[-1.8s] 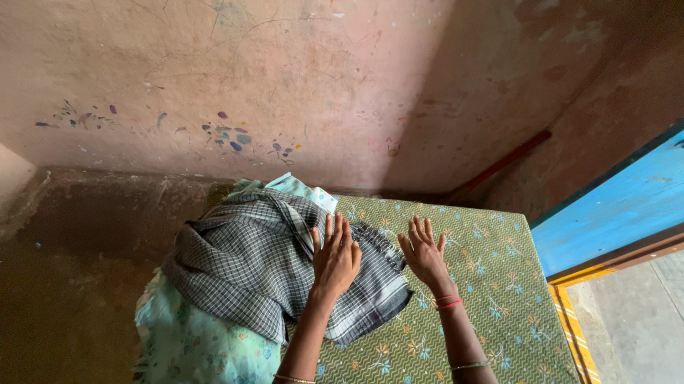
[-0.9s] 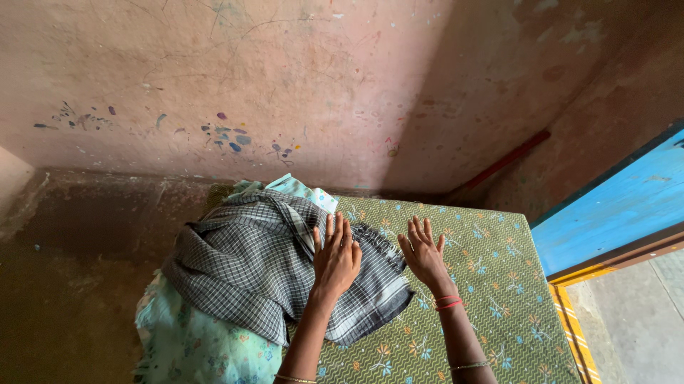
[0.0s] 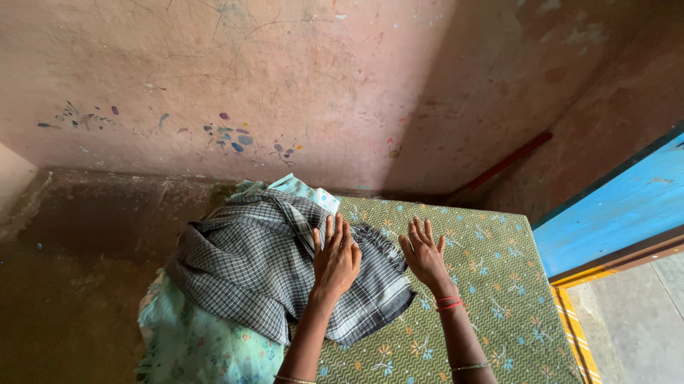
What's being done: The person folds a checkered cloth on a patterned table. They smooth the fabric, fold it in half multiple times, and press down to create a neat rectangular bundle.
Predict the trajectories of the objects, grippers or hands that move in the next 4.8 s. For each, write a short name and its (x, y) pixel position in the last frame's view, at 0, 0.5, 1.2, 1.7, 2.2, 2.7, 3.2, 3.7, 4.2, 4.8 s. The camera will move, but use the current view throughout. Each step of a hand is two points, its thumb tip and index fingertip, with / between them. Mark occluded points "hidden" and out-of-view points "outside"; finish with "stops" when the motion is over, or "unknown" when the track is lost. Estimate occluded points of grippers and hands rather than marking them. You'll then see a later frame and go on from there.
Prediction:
black and grey checkered cloth: (283, 268) (283, 268) (283, 268) (283, 268) (283, 268) (283, 268) (283, 268) (282, 252) stops
left hand: (355, 244)/(344, 221) (346, 243)/(336, 222) (312, 237)/(300, 214) (293, 234)/(280, 213) (276, 227)/(262, 207) (264, 219)/(257, 204) (266, 200)/(263, 183) (274, 201)/(272, 182) (271, 205)/(270, 201) (276, 225)/(276, 216)
right hand: (401, 239)/(411, 222) (394, 238)/(404, 221) (368, 230)/(376, 211) (352, 225)/(359, 207) (337, 218)/(344, 200) (327, 216)/(330, 211) (312, 232)/(320, 218) (318, 235)/(320, 215) (332, 223)/(328, 207) (326, 237)/(329, 226)

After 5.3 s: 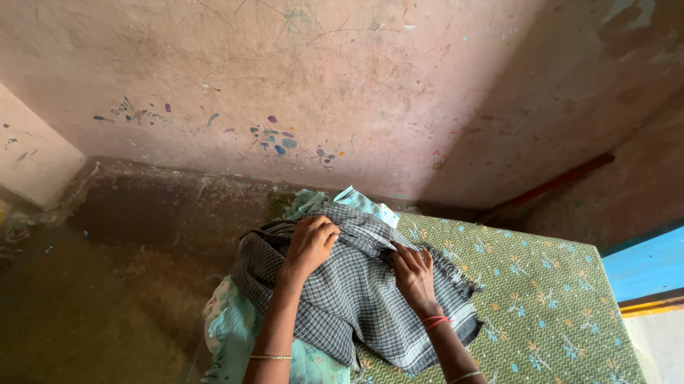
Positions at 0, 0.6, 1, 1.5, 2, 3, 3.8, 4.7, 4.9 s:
black and grey checkered cloth: (351, 285) (352, 284) (352, 283) (355, 282) (361, 281) (364, 296) (368, 297) (396, 298) (401, 299)
left hand: (338, 235)/(335, 233) (327, 236)/(339, 229) (331, 235)/(336, 226) (361, 246)/(355, 237) (366, 242)/(361, 233) (395, 254)/(395, 246) (409, 264)/(398, 253) (404, 262)/(397, 251) (401, 261)/(398, 251)
right hand: (394, 259)/(392, 252) (415, 246)/(411, 239) (430, 241)/(428, 231) (460, 241)/(457, 232) (472, 246)/(470, 237) (411, 268)/(417, 242) (440, 264)/(436, 252) (508, 281)/(504, 269) (515, 282)/(509, 270)

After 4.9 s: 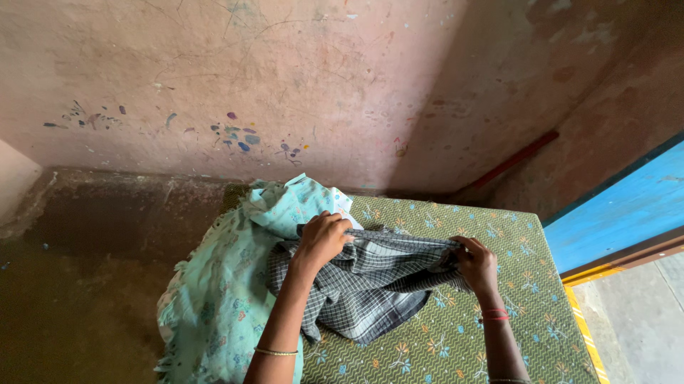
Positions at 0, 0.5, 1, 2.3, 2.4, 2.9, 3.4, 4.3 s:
left hand: (351, 237)/(348, 228) (310, 235)/(311, 225) (280, 222)/(281, 214) (280, 226)/(278, 222) (279, 225)/(276, 220) (275, 221)/(273, 214) (364, 222)/(356, 211) (368, 232)/(361, 226)
right hand: (459, 248)/(453, 237) (462, 245)/(459, 233) (440, 240)/(437, 225) (435, 238)/(436, 232) (434, 239)/(436, 232) (438, 240)/(440, 229) (438, 242)/(438, 232) (436, 263)/(435, 239)

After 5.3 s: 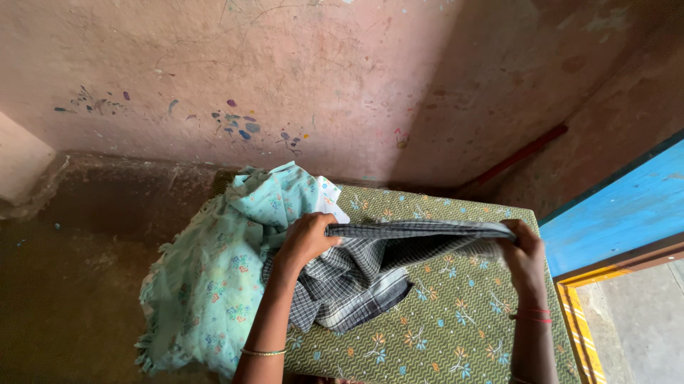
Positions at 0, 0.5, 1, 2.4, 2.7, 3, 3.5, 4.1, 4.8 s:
black and grey checkered cloth: (361, 262) (393, 269) (442, 283) (397, 289) (398, 290) (396, 291) (394, 296) (390, 304) (390, 305)
left hand: (340, 240)/(335, 224) (330, 240)/(331, 227) (351, 227)/(357, 214) (334, 232)/(330, 223) (338, 228)/(338, 224) (344, 230)/(350, 225) (380, 246)/(386, 242) (405, 257)/(405, 256) (399, 260)/(398, 256)
right hand: (498, 236)/(497, 226) (573, 260)/(579, 256) (650, 273)/(654, 267) (469, 240)/(478, 234) (462, 245)/(470, 237) (458, 247)/(466, 237) (446, 249)/(453, 241) (419, 255)/(423, 246) (409, 266)/(411, 256)

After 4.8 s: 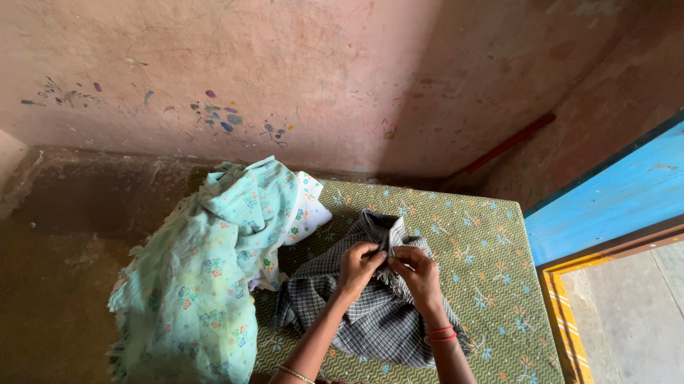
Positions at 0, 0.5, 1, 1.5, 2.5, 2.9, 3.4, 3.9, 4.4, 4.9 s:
black and grey checkered cloth: (374, 301) (374, 300) (373, 302) (371, 300) (372, 300) (374, 299) (372, 298) (371, 299) (375, 293) (382, 288)
left hand: (382, 254)/(382, 250) (375, 247)/(375, 257) (378, 259)/(376, 262) (382, 270)/(377, 269) (389, 283)/(386, 276) (388, 287)/(385, 281) (385, 291)/(382, 284) (382, 294)/(379, 284) (370, 298)/(365, 277) (351, 276)/(354, 273)
right hand: (391, 261)/(394, 250) (385, 267)/(385, 259) (382, 271)/(379, 267) (398, 251)/(398, 251) (394, 236)/(401, 235) (393, 233)/(400, 221) (388, 231)/(391, 212) (392, 223)/(390, 215) (418, 210)/(415, 202) (449, 211)/(433, 199)

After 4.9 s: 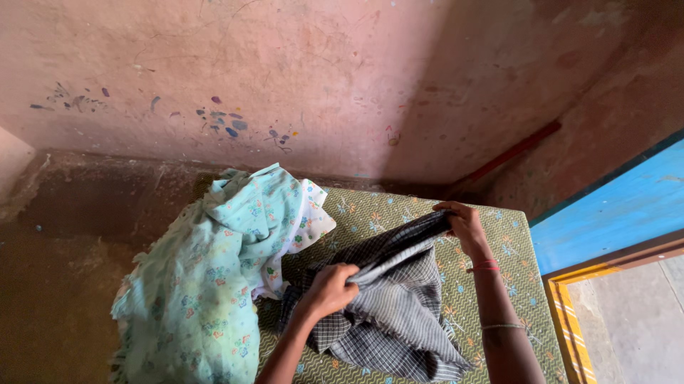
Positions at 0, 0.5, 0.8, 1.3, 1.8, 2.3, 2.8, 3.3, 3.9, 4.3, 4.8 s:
black and grey checkered cloth: (383, 299) (382, 278) (381, 270) (378, 265) (381, 256) (387, 204) (406, 195) (394, 222) (390, 228) stops
left hand: (351, 286)/(354, 282) (336, 231)/(341, 217) (331, 203)/(334, 188) (335, 206)/(336, 192) (327, 202)/(335, 196) (315, 149)/(319, 130) (313, 147)/(321, 137) (323, 177)/(329, 172) (330, 184)/(309, 161) (320, 177)/(318, 166) (317, 183)/(315, 171)
right hand: (451, 220)/(436, 208) (477, 210)/(465, 202) (491, 202)/(480, 193) (464, 224)/(462, 202) (477, 213)/(474, 208) (496, 159)/(497, 145) (525, 143)/(529, 149) (480, 181)/(478, 186) (475, 187)/(473, 186) (479, 189)/(473, 189) (482, 187)/(475, 203)

